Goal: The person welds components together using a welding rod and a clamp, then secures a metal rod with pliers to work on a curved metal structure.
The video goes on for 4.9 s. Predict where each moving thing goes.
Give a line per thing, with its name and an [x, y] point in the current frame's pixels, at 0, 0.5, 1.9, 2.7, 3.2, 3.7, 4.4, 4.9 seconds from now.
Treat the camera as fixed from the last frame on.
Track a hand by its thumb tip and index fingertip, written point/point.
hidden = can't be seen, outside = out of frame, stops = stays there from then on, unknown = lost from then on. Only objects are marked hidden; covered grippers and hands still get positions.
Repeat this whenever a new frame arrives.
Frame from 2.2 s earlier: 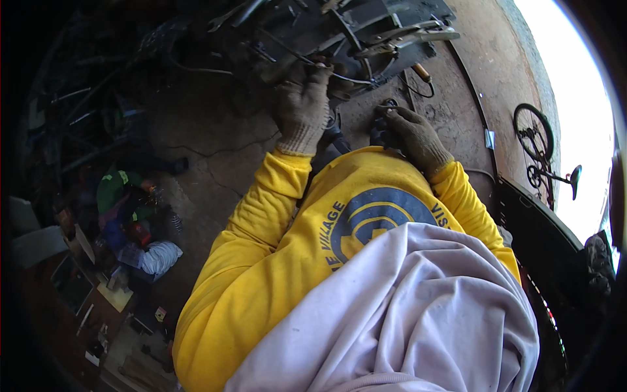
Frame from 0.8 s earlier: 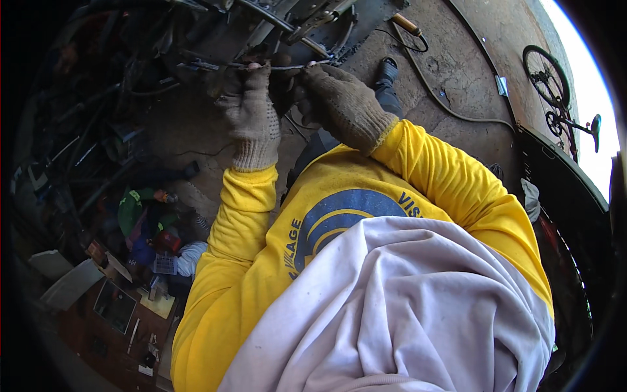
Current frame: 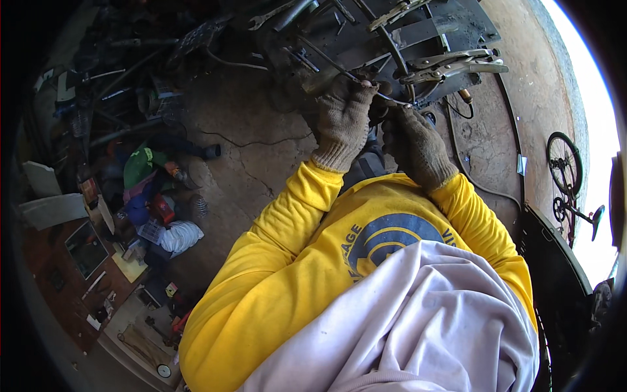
left hand: [371, 83]/[376, 85] [362, 81]/[362, 79] [349, 98]/[363, 80] [361, 89]/[363, 78] [354, 91]/[360, 80] [359, 92]/[364, 78] [381, 80]/[380, 75] [370, 71]/[372, 59]
right hand: [406, 108]/[386, 112] [386, 116]/[375, 112] [387, 124]/[378, 116] [379, 135]/[380, 113] [380, 131]/[378, 111] [392, 115]/[374, 116] [449, 165]/[442, 168] [398, 122]/[387, 115]

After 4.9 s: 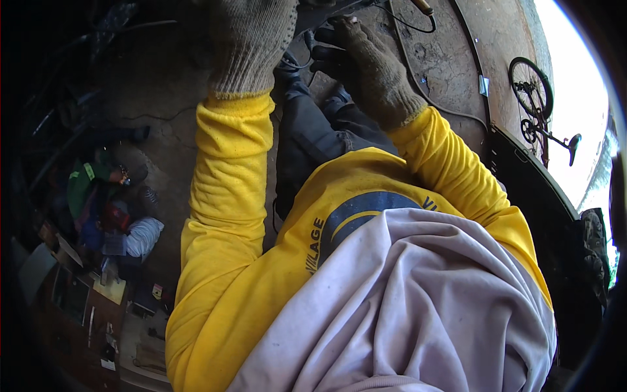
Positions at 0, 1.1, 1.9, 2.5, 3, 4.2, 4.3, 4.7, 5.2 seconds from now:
thin curved metal rod: hidden outside outside outside outside [237, 37] [232, 46] [233, 42] [235, 29]
left hand: outside outside outside outside outside [199, 46]/[222, 26] [202, 52]/[222, 36] [190, 55]/[219, 28] [194, 42]/[224, 17]
right hand: [342, 29]/[324, 26] [316, 12]/outside [333, 11]/[323, 8] [395, 56]/[383, 55] unknown

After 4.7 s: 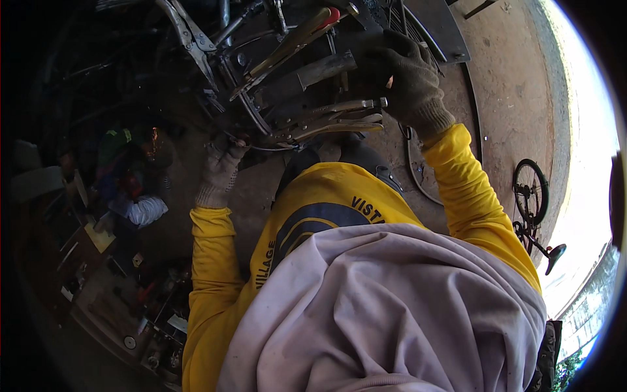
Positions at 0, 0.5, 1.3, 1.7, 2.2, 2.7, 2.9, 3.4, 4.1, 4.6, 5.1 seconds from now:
thin curved metal rod: [236, 141] [237, 137] [245, 133] [246, 128] [264, 117] [261, 117] [260, 117] [262, 105] [276, 96] [275, 96] [266, 97]
left hand: [211, 143]/[231, 128] [214, 138]/[232, 127] [218, 135]/[238, 123] [239, 137]/[244, 125] [271, 126]/[277, 121] [268, 129]/[270, 124] [266, 131]/[272, 122] [270, 140]/[271, 120] [281, 142]/[285, 128] [281, 144]/[282, 125] [274, 141]/[273, 120]
right hand: [366, 77]/[368, 48] [348, 79]/[346, 40] [379, 83]/[384, 44] [383, 78]/[392, 46] [421, 68]/[413, 45] [425, 65]/[425, 59] [462, 50]/[464, 39] [194, 68]/[181, 71] [208, 63]/[199, 68] [208, 72]/[197, 75] [199, 72]/[190, 77]

